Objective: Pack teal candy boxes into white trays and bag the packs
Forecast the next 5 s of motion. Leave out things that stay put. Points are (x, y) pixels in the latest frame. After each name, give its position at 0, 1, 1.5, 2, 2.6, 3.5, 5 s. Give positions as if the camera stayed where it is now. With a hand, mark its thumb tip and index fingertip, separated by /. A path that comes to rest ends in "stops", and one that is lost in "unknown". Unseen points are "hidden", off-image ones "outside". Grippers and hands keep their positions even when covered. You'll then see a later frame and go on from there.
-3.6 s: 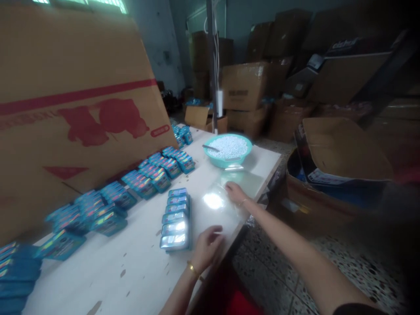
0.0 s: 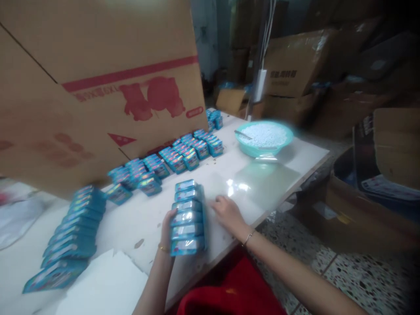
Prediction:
tray filled with teal candy boxes: (188, 219) (176, 285) (190, 259) (186, 256) (186, 253) (185, 257) (186, 233)
clear plastic bag: (225, 195) (210, 203) (209, 198) (209, 198) (205, 192) (198, 197) (187, 225)
left hand: (180, 209)/(185, 210) (175, 261)/(182, 251) (186, 242)/(192, 235) (187, 217)/(190, 210) (185, 211)/(183, 216) (178, 223)/(177, 225) (170, 260)/(171, 265)
right hand: (215, 209)/(209, 205) (204, 224)/(200, 225) (209, 213)/(202, 213) (217, 219)/(215, 220) (210, 216)/(211, 220) (208, 226)/(211, 227) (203, 255)/(206, 258)

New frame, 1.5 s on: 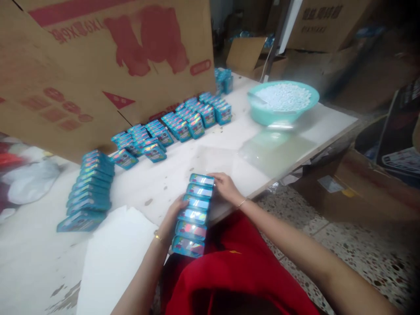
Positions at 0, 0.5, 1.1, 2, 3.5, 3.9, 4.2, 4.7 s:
tray filled with teal candy boxes: (194, 215) (191, 214) (193, 213) (191, 217) (190, 194) (195, 187) (195, 182) (195, 176)
clear plastic bag: (213, 164) (214, 166) (210, 159) (203, 164) (191, 188) (196, 189) (195, 182) (195, 176)
left hand: (189, 201)/(196, 196) (191, 182)/(194, 176) (188, 176)/(186, 181) (182, 186)/(181, 188) (175, 216)/(177, 220) (192, 223)/(180, 204) (192, 215)/(193, 210) (195, 206)/(195, 202)
right hand: (212, 178)/(206, 178) (220, 184)/(218, 185) (214, 180)/(215, 184) (212, 190)/(215, 190) (206, 214)/(208, 216) (207, 222)/(213, 192) (208, 208)/(203, 192) (212, 197)/(208, 189)

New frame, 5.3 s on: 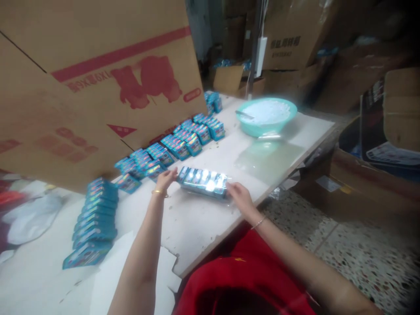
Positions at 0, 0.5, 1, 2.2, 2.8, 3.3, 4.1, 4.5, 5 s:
tray filled with teal candy boxes: (203, 181) (184, 210) hidden outside outside outside outside hidden hidden
clear plastic bag: (203, 181) (185, 209) hidden outside outside outside outside hidden hidden
white and teal foldable cardboard tray: (128, 276) (128, 276) (128, 276) (128, 276) (147, 286) (138, 297) (194, 238) (193, 235) (196, 230)
left hand: (177, 167)/(176, 172) (145, 212)/(144, 217) unknown
right hand: (229, 185)/(230, 193) (215, 186)/(223, 190) unknown

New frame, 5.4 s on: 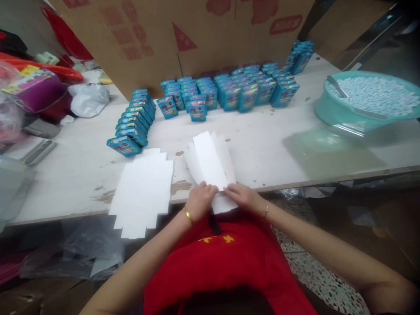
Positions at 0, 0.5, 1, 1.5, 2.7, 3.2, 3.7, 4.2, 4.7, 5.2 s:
white and teal foldable cardboard tray: (211, 166) (209, 160) (209, 161) (208, 161) (212, 158) (212, 161) (211, 163) (211, 163) (210, 168) (217, 169)
left hand: (212, 194)/(214, 194) (212, 191)/(213, 187) (213, 188)/(216, 175) (216, 195)/(197, 177) (215, 169)/(210, 174) (217, 174)/(216, 171) (211, 178)/(206, 178) (213, 179)/(207, 180) (217, 182)/(213, 186) (227, 180)/(227, 174)
right hand: (233, 195)/(223, 190) (230, 193)/(220, 185) (227, 195)/(217, 186) (225, 194)/(214, 184) (248, 168)/(245, 171) (226, 179)/(226, 174) (231, 176)/(228, 178) (225, 178)/(228, 177) (229, 178)/(234, 176) (237, 178)/(225, 168)

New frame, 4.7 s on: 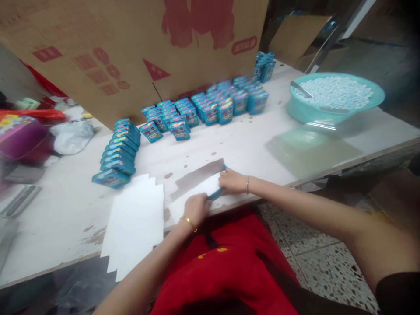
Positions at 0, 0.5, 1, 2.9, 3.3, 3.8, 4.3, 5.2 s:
white and teal foldable cardboard tray: (198, 188) (205, 189) (206, 193) (196, 181) (201, 181) (200, 186) (215, 182) (212, 184)
left hand: (209, 200)/(207, 204) (219, 196)/(218, 190) (204, 206)/(215, 196) (201, 202)/(186, 190) (199, 204)/(186, 189) (206, 211)/(182, 187) (211, 185)/(209, 187) (202, 192)/(201, 190)
right hand: (221, 192)/(226, 190) (227, 193)/(214, 185) (227, 217)/(218, 208) (211, 198)/(209, 192) (213, 207)/(208, 206) (220, 204)/(219, 209) (235, 186)/(226, 181) (222, 193)/(224, 194)

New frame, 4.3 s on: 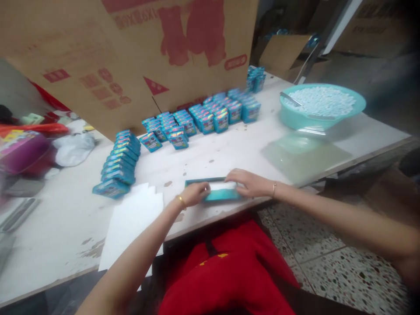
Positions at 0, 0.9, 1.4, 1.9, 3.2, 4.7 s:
white and teal foldable cardboard tray: (213, 189) (211, 191) (212, 197) (220, 171) (234, 147) (234, 147)
bunch of teal candy boxes: (234, 111) (234, 111) (234, 111) (234, 111) (219, 114) (230, 139)
left hand: (209, 192)/(208, 194) (202, 199)/(201, 197) (186, 195)/(185, 192) (204, 184)/(200, 183) (224, 121)/(222, 100) (232, 147)/(239, 133)
right hand: (233, 192)/(224, 188) (221, 200)/(223, 201) (223, 209)/(218, 210) (241, 178)/(239, 168) (245, 167)/(245, 147) (243, 164)/(244, 145)

